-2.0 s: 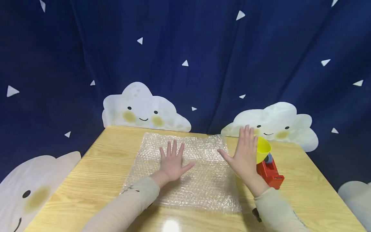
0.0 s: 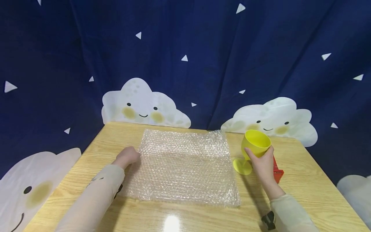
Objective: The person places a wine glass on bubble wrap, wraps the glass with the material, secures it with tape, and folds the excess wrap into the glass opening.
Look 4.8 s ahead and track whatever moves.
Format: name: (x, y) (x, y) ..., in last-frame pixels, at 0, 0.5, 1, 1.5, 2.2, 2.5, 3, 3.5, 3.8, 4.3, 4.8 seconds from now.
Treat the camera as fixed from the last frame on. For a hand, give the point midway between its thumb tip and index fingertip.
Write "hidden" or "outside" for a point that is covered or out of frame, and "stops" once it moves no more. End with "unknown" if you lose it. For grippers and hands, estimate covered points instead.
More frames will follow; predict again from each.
yellow plastic wine glass: (252, 150) (248, 149) (245, 142) (199, 154) (164, 158) (160, 160) (161, 162) (163, 162) (164, 162) (167, 163) (172, 162)
clear bubble wrap sheet: (183, 166) (183, 165) (184, 166) (185, 164) (191, 163) (194, 164) (197, 164) (199, 164) stops
left hand: (137, 157) (136, 154) (139, 149) (143, 147) (146, 148) (148, 149) (153, 150) (157, 151) (159, 152) (162, 149) (169, 151)
right hand: (258, 145) (257, 144) (255, 135) (210, 142) (171, 146) (167, 149) (167, 152) (171, 151) (173, 151) (177, 151) (182, 151)

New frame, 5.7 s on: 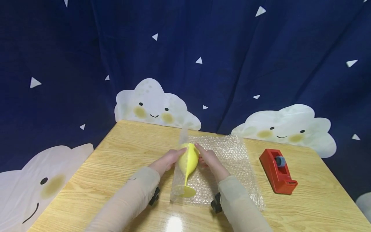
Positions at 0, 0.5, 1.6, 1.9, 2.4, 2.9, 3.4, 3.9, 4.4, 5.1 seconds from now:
yellow plastic wine glass: (188, 166) (189, 166) (192, 166) (194, 166) (195, 167) (195, 166) (194, 166) (198, 166) (200, 166) (201, 166)
left hand: (187, 152) (188, 151) (192, 152) (193, 153) (194, 153) (194, 153) (192, 153) (194, 155) stops
right hand: (198, 151) (198, 151) (202, 154) (203, 155) (206, 153) (203, 150) (205, 152) (206, 153) (203, 159) (205, 159)

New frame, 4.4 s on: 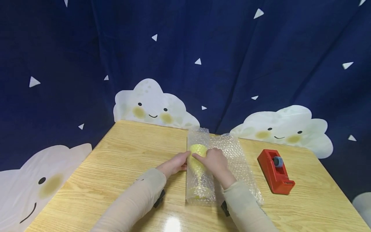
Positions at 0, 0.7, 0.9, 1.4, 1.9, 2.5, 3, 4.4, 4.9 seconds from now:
yellow plastic wine glass: (198, 166) (199, 166) (199, 166) (202, 166) (203, 166) (203, 166) (205, 166) (209, 166) (205, 166)
left hand: (194, 157) (195, 157) (195, 157) (197, 158) (198, 158) (199, 159) (200, 160) (204, 162) (200, 160)
right hand: (201, 159) (203, 159) (203, 160) (207, 160) (211, 160) (209, 159) (211, 159) (217, 161) (215, 162)

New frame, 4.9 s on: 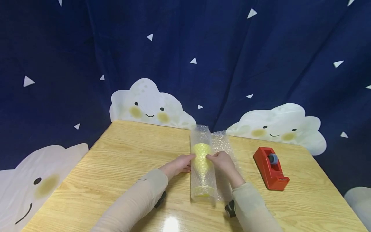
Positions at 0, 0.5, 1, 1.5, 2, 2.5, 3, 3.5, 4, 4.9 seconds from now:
left hand: (197, 158) (197, 156) (197, 156) (195, 155) (193, 154) (195, 154) (195, 154) (194, 154) (195, 153) (193, 151)

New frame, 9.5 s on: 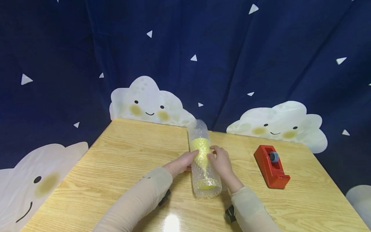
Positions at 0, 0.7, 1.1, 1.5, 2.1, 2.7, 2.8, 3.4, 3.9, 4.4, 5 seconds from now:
yellow plastic wine glass: (202, 159) (204, 159) (206, 159) (205, 160) (207, 160) (209, 162) (209, 162) (208, 163) (207, 163) stops
right hand: (211, 151) (214, 151) (216, 152) (212, 153) (215, 155) (213, 159) (214, 160) (216, 159) (214, 158) stops

